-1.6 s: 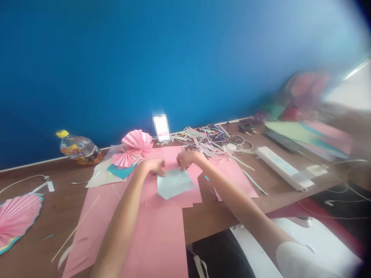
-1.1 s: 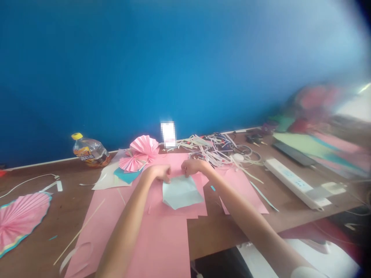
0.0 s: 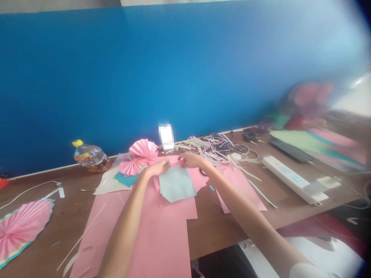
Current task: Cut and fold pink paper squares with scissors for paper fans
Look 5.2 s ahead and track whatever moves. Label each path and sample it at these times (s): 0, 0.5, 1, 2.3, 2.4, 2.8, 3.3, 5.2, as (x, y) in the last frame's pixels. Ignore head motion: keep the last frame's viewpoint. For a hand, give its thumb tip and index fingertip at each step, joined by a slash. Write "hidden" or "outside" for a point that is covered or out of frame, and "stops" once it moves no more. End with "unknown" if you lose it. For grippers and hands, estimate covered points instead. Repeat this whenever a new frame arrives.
light blue paper sheet: (177, 184) (176, 183) (176, 181) (177, 176) stops

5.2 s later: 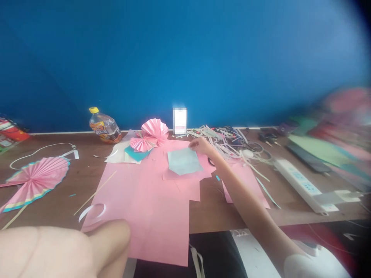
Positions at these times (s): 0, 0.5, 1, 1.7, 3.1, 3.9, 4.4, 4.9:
light blue paper sheet: (184, 161) (185, 161) (185, 159) (191, 157) (192, 152) (192, 150) (192, 149) (191, 152)
pink paper square: (180, 147) (180, 147) (181, 144) (173, 165) (207, 156) hidden hidden hidden
right hand: (193, 148)/(189, 148) (193, 148)/(189, 148) (193, 144)/(189, 143) (201, 146)/(192, 144) (198, 143)/(198, 139) stops

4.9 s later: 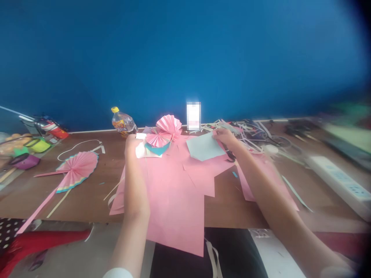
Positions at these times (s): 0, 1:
cream paper sheet: (143, 149) (197, 118)
left hand: (144, 140)/(141, 138) (180, 121)/(178, 121)

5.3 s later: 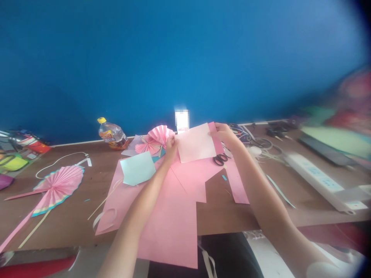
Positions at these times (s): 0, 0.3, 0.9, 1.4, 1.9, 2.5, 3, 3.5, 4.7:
cream paper sheet: (195, 144) (195, 145) (195, 147) (196, 147) (196, 148) (195, 147) (196, 150) (190, 152) (191, 168)
pink paper square: (216, 139) (216, 140) (216, 141) (217, 142) (217, 142) (216, 141) (209, 137) (199, 133) (203, 150)
left hand: (179, 140)/(175, 135) (180, 141)/(176, 135) (176, 140)/(175, 139) (176, 140)/(176, 138) (175, 140)/(176, 138) (174, 140)/(176, 139) (189, 138)/(191, 129) (188, 130)/(184, 138) (190, 145)/(186, 150)
right hand: (207, 134)/(206, 129) (206, 133)/(207, 131) (205, 134)/(206, 132) (208, 135)/(209, 132) (206, 135)/(208, 133) (207, 135)/(208, 133) (202, 134)/(204, 134) (194, 132)/(198, 133) (220, 157)/(214, 152)

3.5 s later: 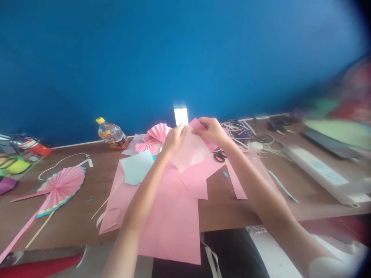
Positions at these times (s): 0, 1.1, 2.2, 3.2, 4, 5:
cream paper sheet: (190, 150) (192, 166) (184, 160) (178, 153) (179, 154) (185, 168)
pink paper square: (198, 130) (203, 147) (194, 143) (188, 135) (187, 134) (178, 144)
black-handled scissors: (220, 156) (220, 155) (212, 139) (212, 129) (214, 124) (201, 128)
left hand: (188, 128)/(184, 135) (190, 142)/(187, 148) (178, 140)/(178, 145) (173, 133)/(170, 138) (174, 134)/(170, 139) (200, 138)/(199, 140)
right hand: (194, 129)/(197, 131) (221, 154)/(215, 149) (215, 143)/(209, 136) (211, 133)/(210, 129) (210, 125)/(212, 123) (200, 124)/(202, 127)

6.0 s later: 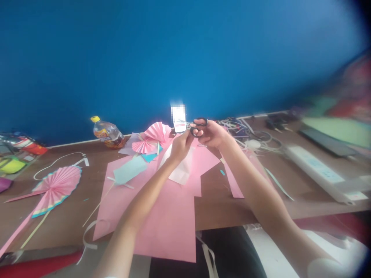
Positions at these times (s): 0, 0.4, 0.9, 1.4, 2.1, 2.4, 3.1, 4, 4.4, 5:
pink paper square: (169, 144) (169, 144) (169, 144) (188, 143) (181, 140) (169, 128) (166, 134) (170, 135) stops
black-handled scissors: (194, 126) (206, 115) (219, 102) (216, 105) (208, 113) (207, 118) (200, 129) stops
left hand: (193, 135)/(193, 137) (191, 136)/(191, 142) (205, 141)/(210, 132) (189, 149)/(177, 135) (176, 135)/(176, 134) (162, 122)/(160, 120) (162, 124)/(160, 121) (167, 127)/(164, 124) stops
right hand: (195, 122)/(196, 125) (207, 110)/(205, 114) (222, 99)/(216, 104) (218, 104)/(215, 105) (209, 117)/(206, 116) (206, 124)/(204, 118) (205, 139)/(198, 133) (203, 141)/(195, 136) stops

